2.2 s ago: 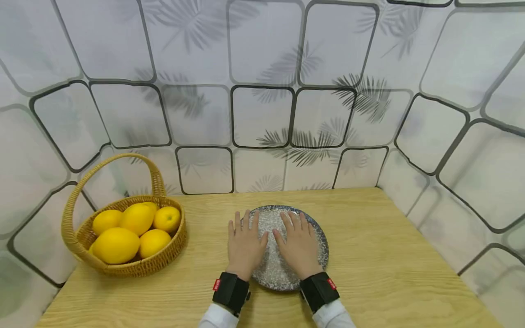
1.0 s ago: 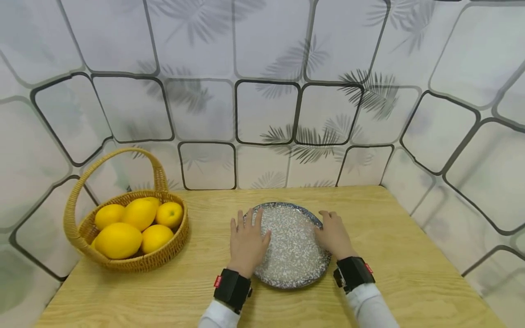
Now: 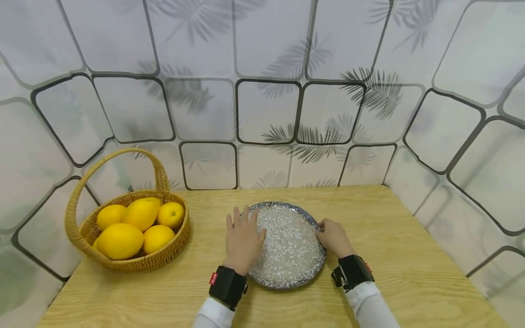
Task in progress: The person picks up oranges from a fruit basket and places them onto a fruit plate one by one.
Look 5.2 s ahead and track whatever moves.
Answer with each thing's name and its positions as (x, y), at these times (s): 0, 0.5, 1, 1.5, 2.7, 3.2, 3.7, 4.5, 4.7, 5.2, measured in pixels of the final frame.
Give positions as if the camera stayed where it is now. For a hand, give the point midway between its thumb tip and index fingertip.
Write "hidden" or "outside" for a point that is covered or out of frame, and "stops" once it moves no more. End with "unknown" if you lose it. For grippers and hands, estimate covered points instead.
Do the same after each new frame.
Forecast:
yellow-orange citrus fruit: (141, 214) (141, 214) (141, 214) (141, 214) (156, 204) (184, 200) (229, 200) (274, 208) stops
left hand: (260, 219) (200, 202) (157, 206) (146, 209) (166, 204) (192, 199) (236, 202) (281, 209) stops

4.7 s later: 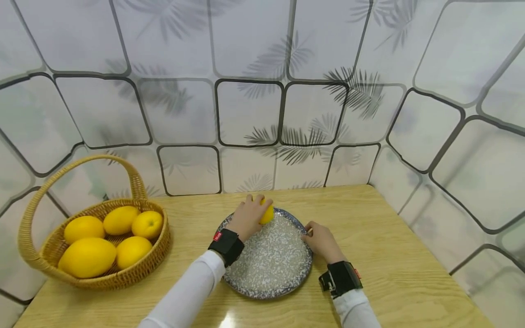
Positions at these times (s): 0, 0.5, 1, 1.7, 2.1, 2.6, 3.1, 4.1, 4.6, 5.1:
left hand: (268, 213) (268, 212) (268, 212) (261, 213) (251, 217) (211, 224) (127, 238) (110, 255) stops

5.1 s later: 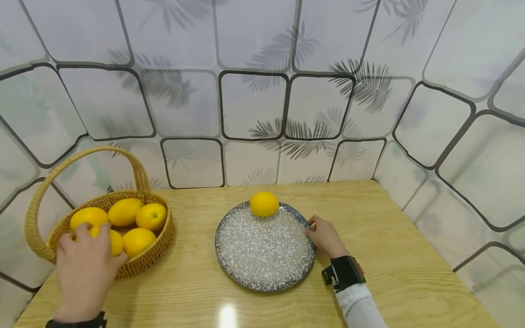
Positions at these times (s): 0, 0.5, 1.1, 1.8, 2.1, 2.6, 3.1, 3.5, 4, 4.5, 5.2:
yellow-orange citrus fruit: (98, 245) (104, 241) (122, 232) (166, 228) (184, 225) (216, 224) (233, 220) (239, 219) stops
left hand: (117, 246) (124, 241) (141, 231) (183, 225) (200, 224) (227, 222) (243, 218) (248, 220) stops

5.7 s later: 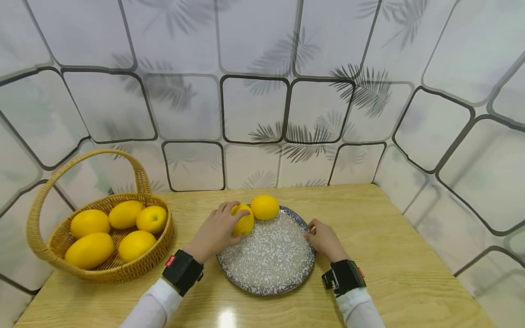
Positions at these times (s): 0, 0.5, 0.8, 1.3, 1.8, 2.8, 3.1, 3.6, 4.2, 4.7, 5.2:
yellow-orange citrus fruit: (152, 220) (152, 220) (152, 220) (152, 220) (152, 220) (154, 220) (154, 220) (153, 223) (152, 223) (154, 216) (163, 210)
left hand: (246, 226) (238, 223) (224, 216) (189, 201) (164, 208) (160, 217) (162, 218) (164, 220) (164, 220) (162, 215) (174, 210)

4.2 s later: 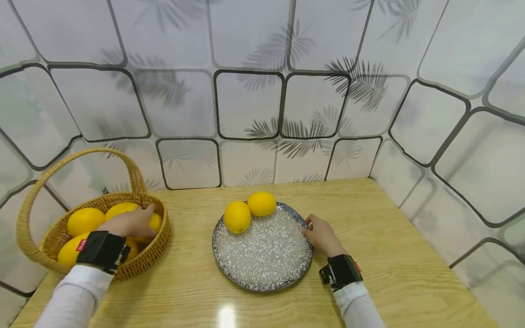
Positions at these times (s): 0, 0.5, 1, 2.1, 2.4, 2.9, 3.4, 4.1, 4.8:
yellow-orange citrus fruit: (148, 222) (149, 215) (157, 209) (205, 228) (217, 233) (228, 241) (230, 243) (235, 244) (236, 244)
left hand: (160, 219) (157, 214) (169, 208) (214, 229) (223, 233) (233, 238) (236, 242) stops

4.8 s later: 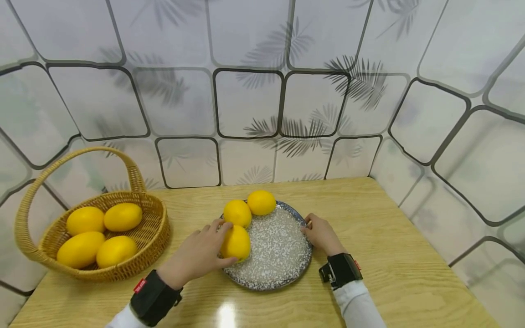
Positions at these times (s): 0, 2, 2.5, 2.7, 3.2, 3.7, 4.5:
left hand: (235, 242) (129, 239) stops

